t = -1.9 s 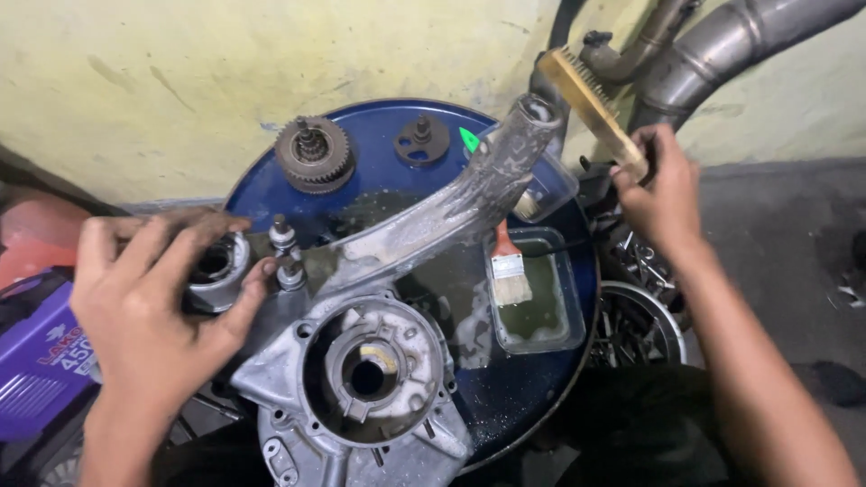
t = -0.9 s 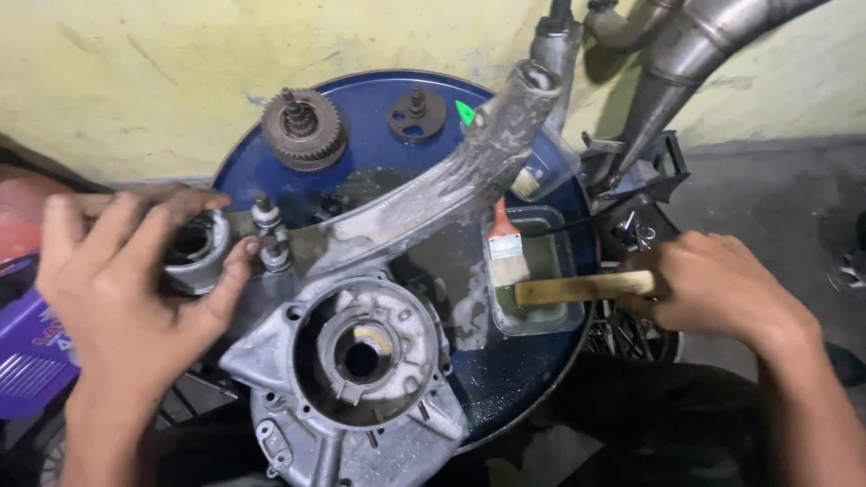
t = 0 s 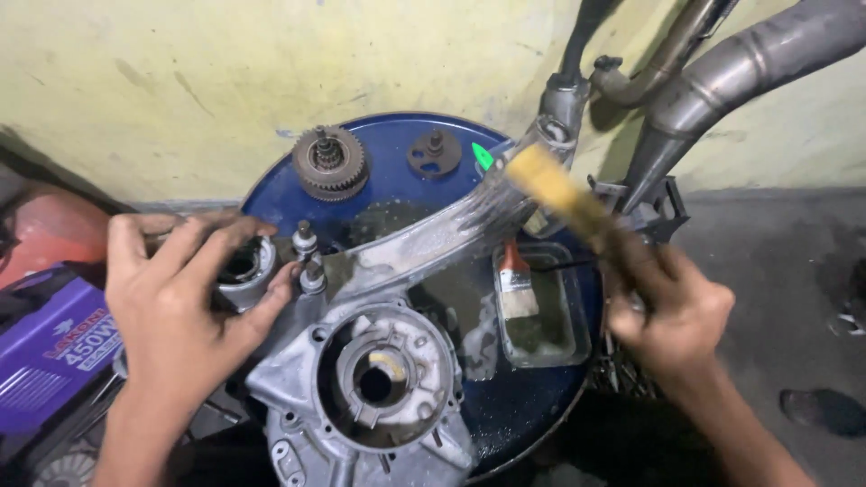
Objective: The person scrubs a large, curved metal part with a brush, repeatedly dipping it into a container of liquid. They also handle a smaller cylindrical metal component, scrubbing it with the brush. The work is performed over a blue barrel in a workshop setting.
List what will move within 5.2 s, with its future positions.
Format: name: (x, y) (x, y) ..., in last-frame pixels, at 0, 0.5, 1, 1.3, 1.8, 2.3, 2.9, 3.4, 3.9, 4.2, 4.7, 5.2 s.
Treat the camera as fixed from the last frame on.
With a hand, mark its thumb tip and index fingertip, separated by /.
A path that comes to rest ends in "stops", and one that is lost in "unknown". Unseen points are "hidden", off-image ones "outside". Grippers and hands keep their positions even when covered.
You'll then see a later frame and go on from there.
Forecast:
wooden-handled wire brush: (579, 210) (530, 218) (521, 212) (548, 181) (512, 210) (575, 185) (555, 172) (573, 175) (514, 180) (479, 234) (447, 227) (454, 222)
metal engine casing with long curved arm: (382, 314) (375, 319) (372, 315) (374, 308) (377, 307) (374, 306) (376, 308) (371, 308) (362, 311) (358, 318) (360, 318) (350, 319)
left hand: (293, 259)/(263, 232) (282, 259)/(263, 235) (283, 260)/(266, 231) (283, 257)/(264, 233) (283, 264)/(260, 240) (282, 260)/(260, 239) (282, 262)/(262, 237) (277, 264)/(257, 240) (275, 264)/(256, 238) (273, 266)/(257, 241) (267, 276)/(255, 239) (264, 276)/(253, 241)
right hand: (619, 271)/(626, 222) (581, 245)/(572, 225) (576, 226)/(554, 214) (595, 219)/(593, 178) (565, 234)/(553, 201) (627, 211)/(633, 186) (602, 199)/(607, 172) (635, 203)/(634, 165) (567, 221)/(549, 174) (518, 279)/(497, 231) (480, 286)/(453, 213) (490, 288)/(466, 220)

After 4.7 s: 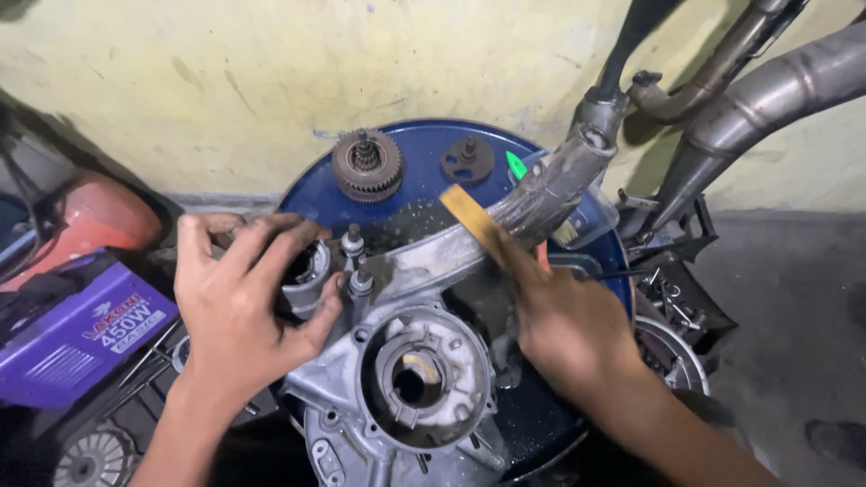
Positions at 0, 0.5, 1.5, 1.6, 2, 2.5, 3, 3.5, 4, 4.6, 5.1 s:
wooden-handled wire brush: (490, 235) (497, 231) (496, 257) (480, 237) (517, 269) (452, 248) (475, 211) (519, 267) (520, 228) (554, 250) (535, 222)
metal engine casing with long curved arm: (414, 318) (405, 318) (403, 343) (400, 350) (399, 339) (396, 333) (390, 328) (392, 329) (399, 327) (402, 332) (418, 329)
left hand: (331, 271)/(320, 235) (327, 271)/(320, 237) (330, 264)/(308, 246) (329, 261)/(303, 246) (327, 259)/(299, 235) (327, 252)/(298, 233) (328, 248)/(298, 229) (327, 251)/(295, 230) (327, 248)/(300, 230) (326, 248)/(302, 233) (335, 249)/(310, 231)
right hand: (519, 296)/(497, 223) (529, 299)/(509, 230) (538, 320)/(515, 274) (513, 297)/(496, 247) (566, 341)/(539, 278) (480, 306)/(456, 252) (493, 264)/(482, 215) (565, 352)/(547, 288) (567, 282)/(540, 230) (597, 298)/(574, 241) (577, 259)/(565, 232)

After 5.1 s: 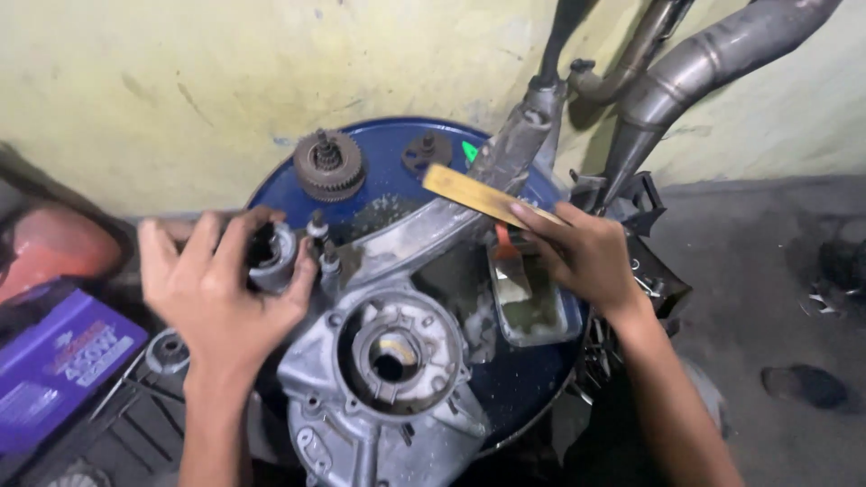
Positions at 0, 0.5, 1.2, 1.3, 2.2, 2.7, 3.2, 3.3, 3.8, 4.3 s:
wooden-handled wire brush: (490, 202) (546, 176) (569, 176) (559, 176) (509, 190) (517, 182) (544, 163) (559, 160) (548, 152) (537, 154)
metal engine casing with long curved arm: (387, 303) (404, 290) stops
right hand: (531, 232)/(518, 207) (574, 207)/(608, 156) (611, 141)/(615, 178) (608, 128)/(600, 171) (586, 152)/(569, 147) (595, 145)/(587, 164) (637, 118)/(630, 117) (641, 121)/(627, 150) (612, 125)/(607, 172) (602, 129)/(590, 170)

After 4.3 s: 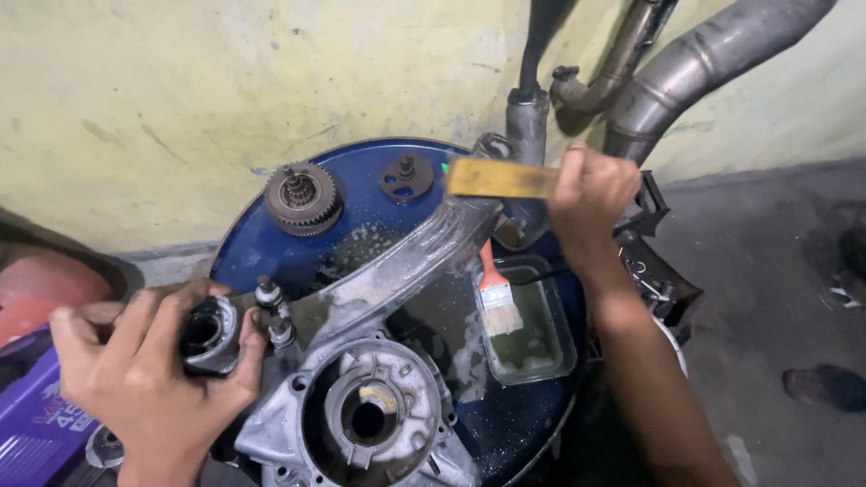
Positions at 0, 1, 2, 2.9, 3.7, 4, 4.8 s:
wooden-handled wire brush: (511, 180) (558, 127) (504, 187) (573, 148) (495, 221) (523, 199) (531, 190)
right hand: (580, 150)/(570, 195) (614, 127)/(601, 159) (578, 147)/(570, 149) (639, 137)/(631, 176) (548, 172)/(530, 180) (565, 151)/(561, 173) (568, 146)/(569, 167)

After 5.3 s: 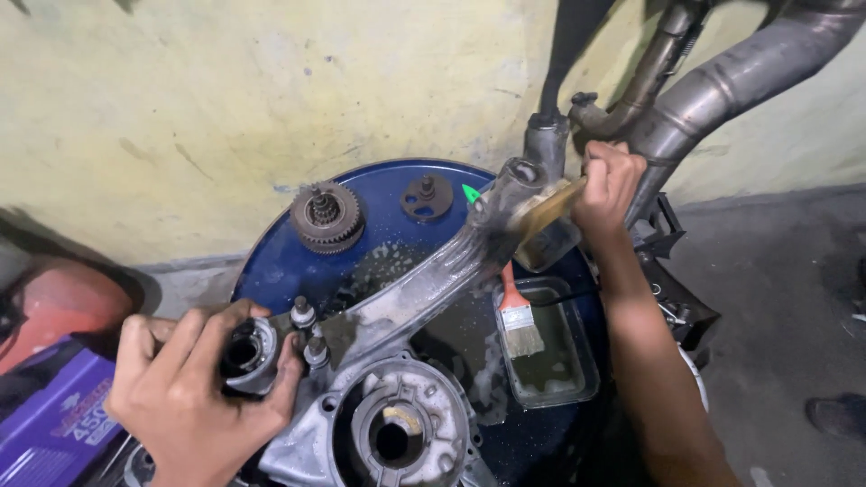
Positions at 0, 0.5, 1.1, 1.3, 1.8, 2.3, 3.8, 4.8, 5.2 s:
wooden-handled wire brush: (552, 207) (533, 222) (553, 199) (557, 205) (537, 225) (552, 217) (554, 217) (524, 249) (559, 213)
right hand: (596, 161)/(598, 182) (579, 171)/(583, 192) (614, 159)/(601, 158) (606, 169)/(602, 187) (571, 190)/(583, 189) (625, 185)/(619, 183) (596, 183)/(586, 189) (570, 191)/(560, 205) (601, 182)/(589, 172)

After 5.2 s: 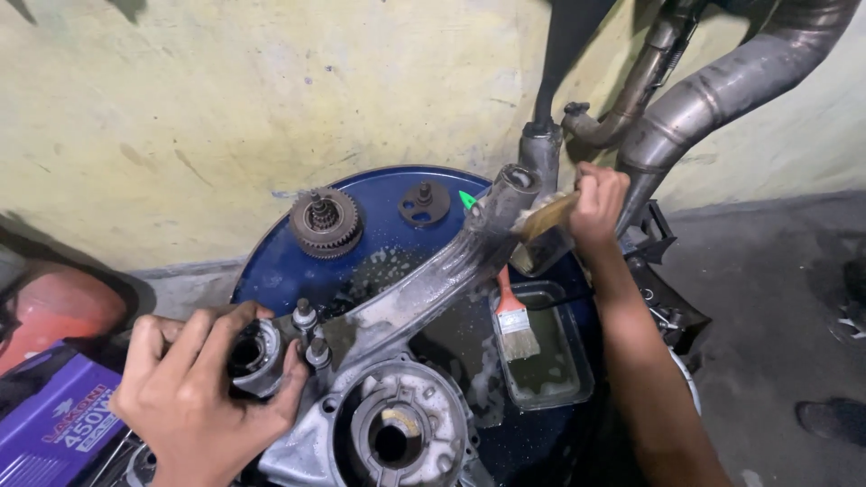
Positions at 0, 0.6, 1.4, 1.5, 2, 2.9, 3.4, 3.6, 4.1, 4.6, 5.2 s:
wooden-handled wire brush: (551, 215) (550, 196) (539, 206) (543, 204) (518, 236) (544, 215) (534, 227) (512, 239) (546, 197) (512, 234) (556, 187)
right hand: (592, 184)/(579, 174) (579, 166)/(583, 193) (579, 180)/(575, 192) (564, 174)/(580, 197) (567, 200)/(565, 207) (579, 198)/(584, 207) (589, 189)/(579, 180) (563, 194)/(560, 197) (581, 176)/(574, 179) (546, 190)/(541, 188) (589, 169)/(580, 191)

